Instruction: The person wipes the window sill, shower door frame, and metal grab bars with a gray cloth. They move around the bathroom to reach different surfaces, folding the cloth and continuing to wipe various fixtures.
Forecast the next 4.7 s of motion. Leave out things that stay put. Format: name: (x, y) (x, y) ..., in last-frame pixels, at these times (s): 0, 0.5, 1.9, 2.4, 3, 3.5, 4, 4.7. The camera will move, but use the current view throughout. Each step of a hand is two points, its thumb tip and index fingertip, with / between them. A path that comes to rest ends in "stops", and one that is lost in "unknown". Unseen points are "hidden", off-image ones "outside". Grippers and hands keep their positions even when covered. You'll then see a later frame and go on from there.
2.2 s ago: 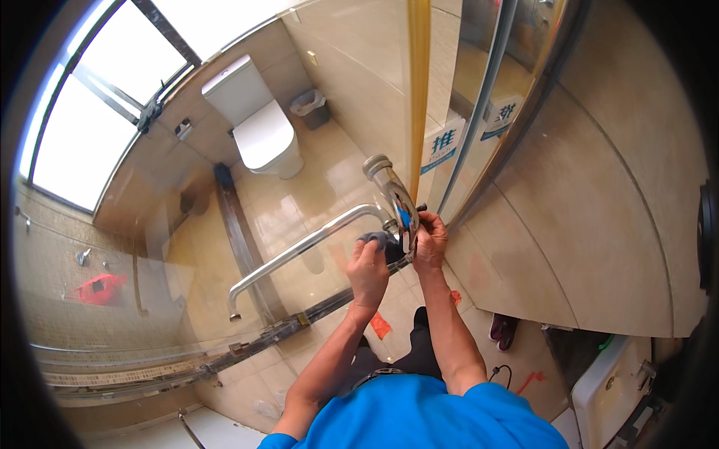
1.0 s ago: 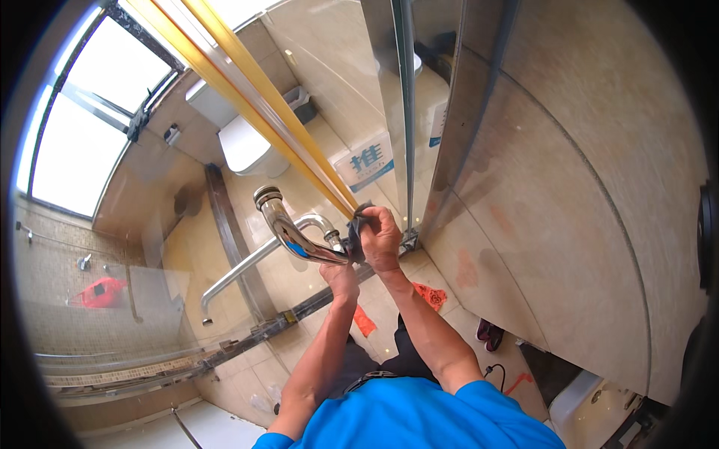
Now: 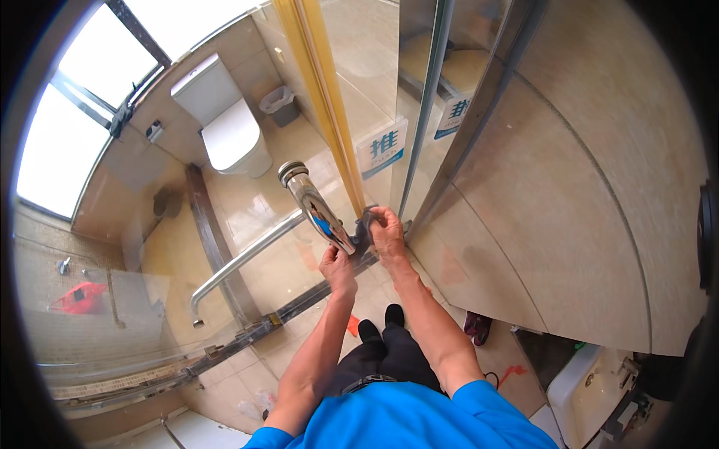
gray cleaning cloth: (363, 231) (375, 215) (371, 222) (342, 252) (336, 246) (340, 232) (343, 242) (363, 245)
left hand: (343, 240)/(343, 239) (361, 230)/(353, 223) (355, 236)/(347, 236) (333, 252)/(332, 248) (318, 250)/(315, 246) (339, 242)/(334, 234) (359, 251)/(333, 241) (357, 254)/(356, 247)
right hand: (367, 217)/(368, 211) (375, 203)/(378, 193) (377, 208)/(380, 197) (367, 231)/(368, 224) (356, 227)/(362, 223) (359, 222)/(364, 219) (363, 230)/(367, 222) (371, 238)/(373, 232)

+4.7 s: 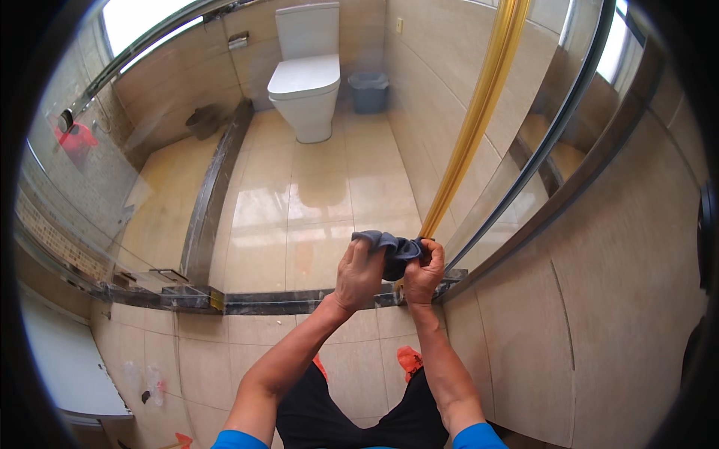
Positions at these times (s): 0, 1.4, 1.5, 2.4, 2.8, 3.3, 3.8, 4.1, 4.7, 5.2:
gray cleaning cloth: (395, 251) (430, 263) (421, 272) (406, 288) (410, 292) (398, 305) (404, 303) (410, 306) (409, 290) (400, 222)
left hand: (380, 259)/(385, 243) (414, 274)/(420, 262) (408, 284)/(414, 273) (402, 303)/(401, 291) (408, 307)/(405, 292) (397, 310)/(391, 297) (404, 306)/(401, 296) (408, 307)/(405, 301) (402, 297)/(393, 287) (383, 235)/(359, 209)
right hand: (411, 251)/(419, 242) (437, 261)/(448, 251) (432, 272)/(440, 262) (406, 295)/(410, 285) (415, 300)/(418, 298) (406, 305)/(404, 299) (411, 306)/(409, 300) (419, 307)/(420, 300) (425, 289)/(429, 282) (444, 217)/(461, 206)

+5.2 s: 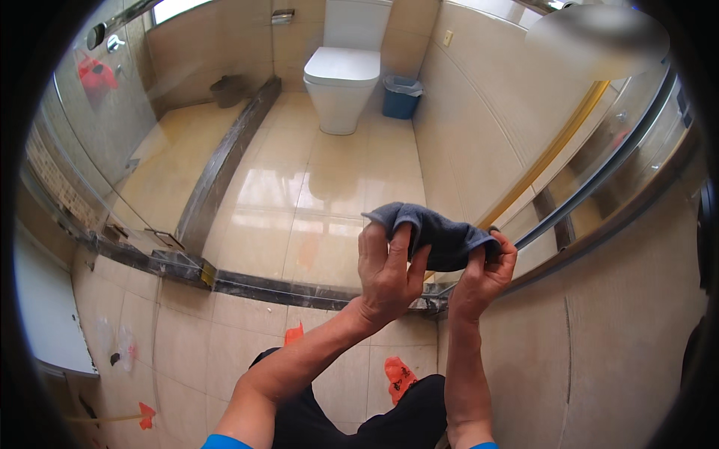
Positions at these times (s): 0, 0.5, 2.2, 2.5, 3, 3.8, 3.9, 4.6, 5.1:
gray cleaning cloth: (438, 237) (454, 206) outside (299, 105) (188, 44) (413, 112) (452, 120) (297, 150) (362, 147)
left hand: (419, 246)/(407, 216) (425, 207)/(438, 182) outside (267, 119)/(266, 82) (187, 69)/(154, 42) (388, 142)/(396, 97) (419, 138)/(437, 94) (287, 165)/(265, 125) (328, 153)/(332, 126)
right hand: (477, 240)/(494, 233) (476, 210)/(484, 190) outside (343, 113)/(323, 86) (206, 70)/(183, 24) (440, 154)/(449, 102) (469, 159)/(490, 111) (345, 186)/(342, 142) (397, 166)/(410, 137)

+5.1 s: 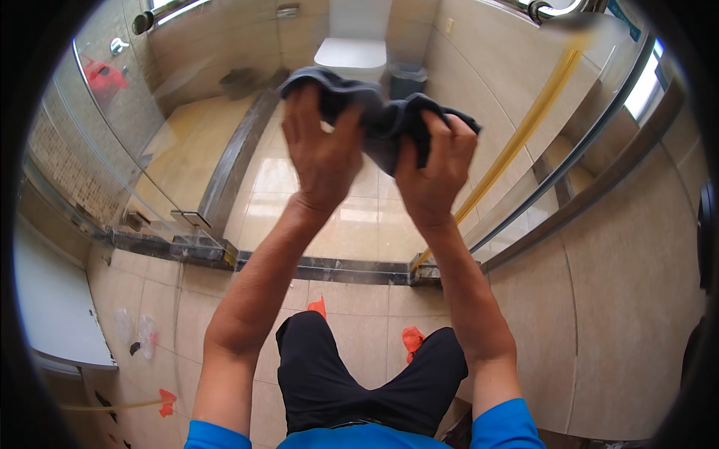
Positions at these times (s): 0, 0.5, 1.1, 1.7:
gray cleaning cloth: (381, 120) (331, 162) (356, 190) (419, 228)
left hand: (352, 126)/(355, 104) (305, 168)/(305, 148) (333, 193)/(339, 181) (397, 227)/(408, 220)
right hand: (411, 135)/(420, 111) (365, 172)/(358, 155) (384, 201)/(388, 185) (432, 233)/(438, 222)

